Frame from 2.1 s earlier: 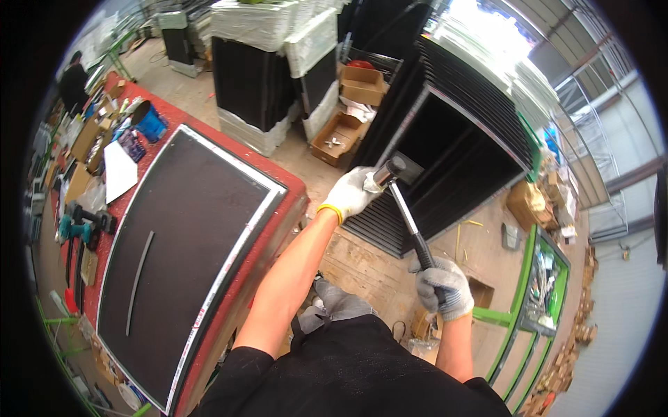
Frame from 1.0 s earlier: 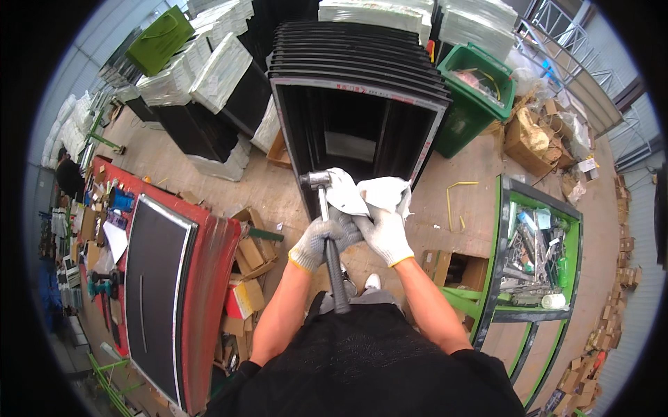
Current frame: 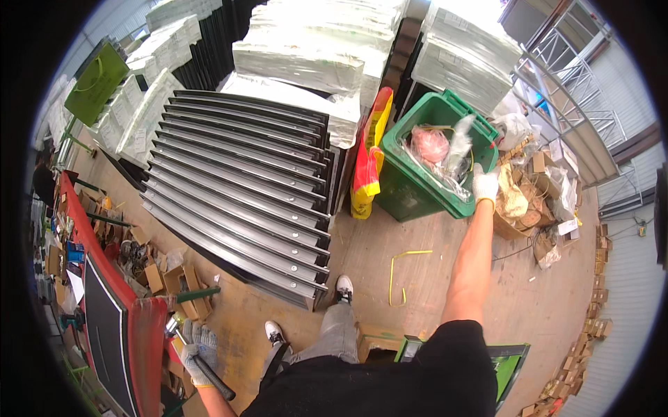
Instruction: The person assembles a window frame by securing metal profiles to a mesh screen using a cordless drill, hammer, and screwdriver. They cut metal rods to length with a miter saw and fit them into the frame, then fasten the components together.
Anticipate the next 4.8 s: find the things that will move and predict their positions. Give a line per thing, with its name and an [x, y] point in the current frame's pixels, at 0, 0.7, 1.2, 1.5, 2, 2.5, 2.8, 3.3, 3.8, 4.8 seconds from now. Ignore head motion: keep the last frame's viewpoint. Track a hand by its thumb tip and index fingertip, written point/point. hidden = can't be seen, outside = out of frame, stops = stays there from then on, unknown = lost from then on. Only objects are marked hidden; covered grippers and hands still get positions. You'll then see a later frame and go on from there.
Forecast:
mallet with black grip: [193, 354] [205, 360] [186, 416] outside [144, 415] [144, 416] outside outside outside outside
left hand: [193, 347]/[187, 318] [201, 365]/[193, 352] [181, 415]/[173, 411] outside outside outside outside [126, 404]/[123, 400] [128, 407]/[129, 405] [137, 413]/[137, 412]
right hand: [483, 154]/[487, 149] [316, 258]/[302, 258] outside outside outside outside outside outside outside outside

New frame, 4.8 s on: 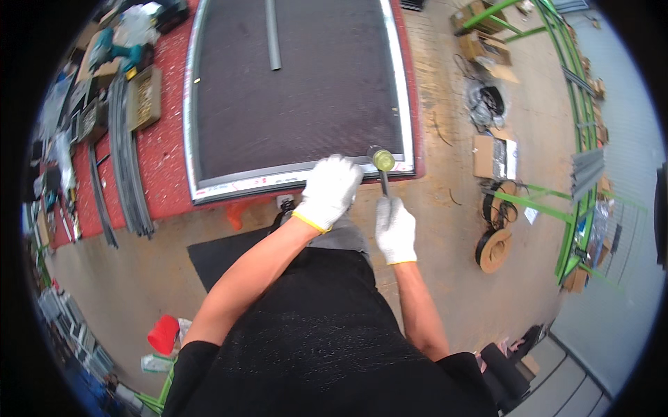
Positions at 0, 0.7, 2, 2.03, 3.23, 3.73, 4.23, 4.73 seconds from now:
mallet with black grip: [385, 188] [302, 184] [257, 190] [260, 189] [309, 128] [291, 126] stops
black cordless drill: [170, 13] [170, 13] [170, 13] [170, 13] [170, 13] [170, 13] outside outside
left hand: [352, 182]/[351, 177] [237, 197]/[233, 188] [209, 197]/[198, 182] [207, 194]/[198, 181] [229, 179]/[221, 182] [229, 193]/[221, 193] [222, 189]/[214, 195] [173, 33]/[170, 38]
right hand: [380, 201]/[386, 210] [309, 199]/[323, 201] [277, 203]/[292, 206] [279, 202]/[294, 206] [335, 134]/[335, 126] [163, 40]/[168, 40] [168, 11]/[176, 1] [167, 11]/[171, 5]

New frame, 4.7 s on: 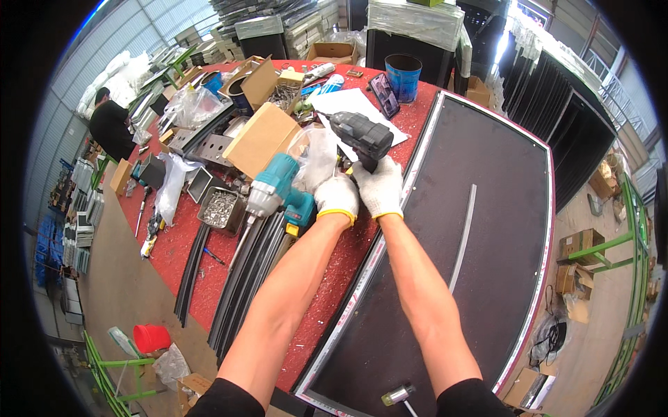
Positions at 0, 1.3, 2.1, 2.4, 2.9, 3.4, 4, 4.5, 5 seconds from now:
yellow-handled screwdriver: [341, 164] [332, 156] [343, 397] outside [354, 377] [343, 367] [354, 361] [349, 361] [346, 361]
black cordless drill: [366, 151] [359, 151] [368, 165] stops
left hand: [346, 184]/[340, 182] [338, 180]/[332, 183] [323, 402]/[326, 391] outside/[345, 407] [299, 381]/[284, 376] [302, 385]/[288, 380] [301, 386]/[291, 379] [298, 384]/[293, 378] [304, 383]/[298, 380]
right hand: [356, 163]/[363, 156] [350, 169]/[358, 162] [400, 377]/[391, 365] outside/[403, 410] [390, 359]/[376, 348] [374, 338]/[356, 333] [381, 337]/[376, 334] [369, 338]/[372, 333] [367, 340]/[368, 334]

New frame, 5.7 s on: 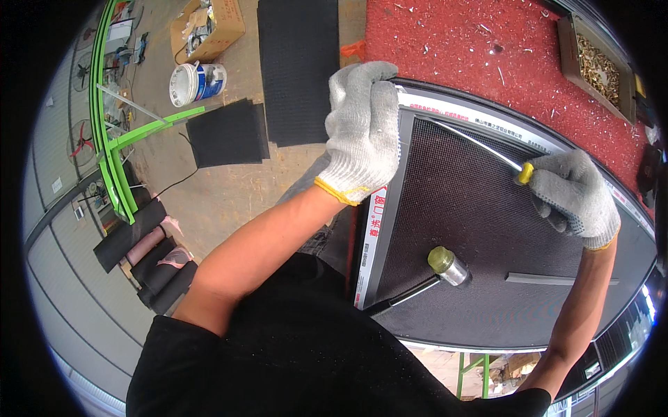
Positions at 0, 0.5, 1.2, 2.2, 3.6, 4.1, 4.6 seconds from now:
mallet with black grip: [414, 292] [414, 292] [414, 292] [414, 292] [411, 298] [453, 406] [468, 403]
grey profile strip: [562, 280] [562, 280] [562, 280] [578, 258] [534, 362] [509, 387] [509, 365]
yellow-handled screwdriver: [516, 169] [513, 169] [501, 317] [444, 360] [576, 79] stops
left hand: [393, 98]/[393, 79] [387, 91]/[386, 72] [387, 82]/[378, 60] [517, 246]/[517, 233] [425, 343]/[416, 312] [433, 378]/[431, 369] [504, 381]/[516, 384]
right hand: [529, 178]/[525, 175] [528, 177]/[524, 177] [468, 333]/[477, 316] [431, 342]/[438, 329] [410, 272]/[418, 255] [458, 383]/[453, 386] [473, 387]/[477, 385]

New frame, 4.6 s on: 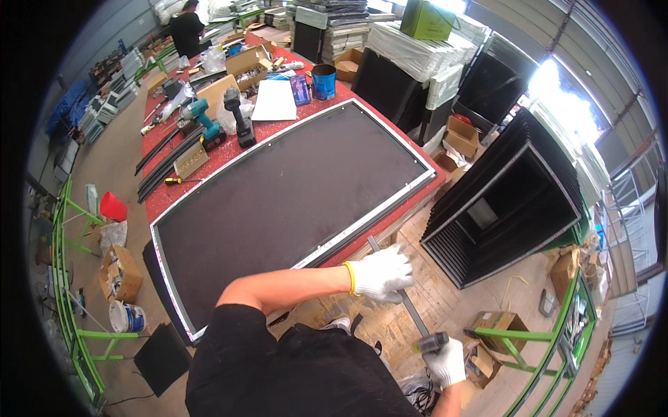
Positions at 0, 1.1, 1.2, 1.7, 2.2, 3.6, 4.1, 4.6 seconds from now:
mallet with black grip: [438, 360] [481, 179] [478, 172] [437, 126] [423, 108] [354, 129] [336, 86] [333, 96]
grey profile strip: [401, 292] [370, 148] [368, 141] [371, 140] [378, 145] [376, 151] [379, 142] [379, 142]
left hand: [399, 298]/[411, 281] [375, 181]/[369, 181] [375, 175]/[371, 175] [385, 175]/[377, 174] [384, 166]/[377, 166] [418, 191]/[402, 197] stops
right hand: [426, 348]/[424, 341] [463, 185]/[462, 180] [462, 180]/[461, 176] [431, 145]/[428, 144] [415, 123]/[411, 123] [352, 149]/[345, 149] [341, 85]/[335, 81] [336, 91]/[330, 88]

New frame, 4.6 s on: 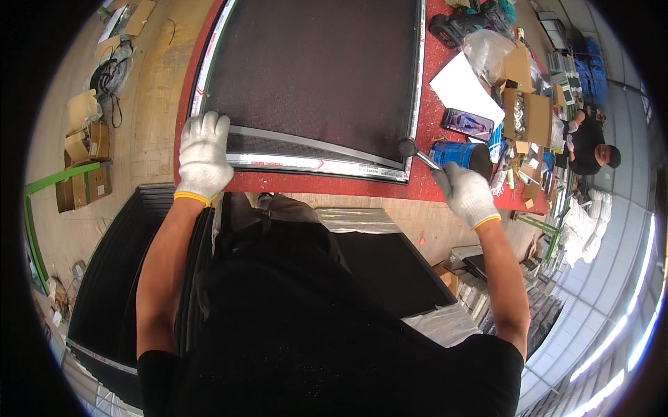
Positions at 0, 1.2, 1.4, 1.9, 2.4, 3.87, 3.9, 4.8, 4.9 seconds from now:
mallet with black grip: [433, 165] [368, 106] stops
grey profile strip: [311, 143] [286, 135] [292, 122] [289, 120] [283, 149] [272, 119] [268, 113] [167, 0] outside
left hand: [215, 153]/[225, 118] [275, 175]/[273, 149] [276, 173]/[276, 149] [239, 189]/[236, 165] [232, 168]/[239, 145] [187, 115]/[186, 94] [177, 113]/[177, 97] [155, 27]/[162, 25] [153, 18]/[158, 20]
right hand: [437, 176]/[447, 178] [285, 139]/[282, 122] [289, 127]/[286, 115] [287, 122]/[285, 111] [270, 153]/[270, 141] [273, 122]/[272, 109] [268, 118]/[268, 104] [148, 4]/[154, 1] outside

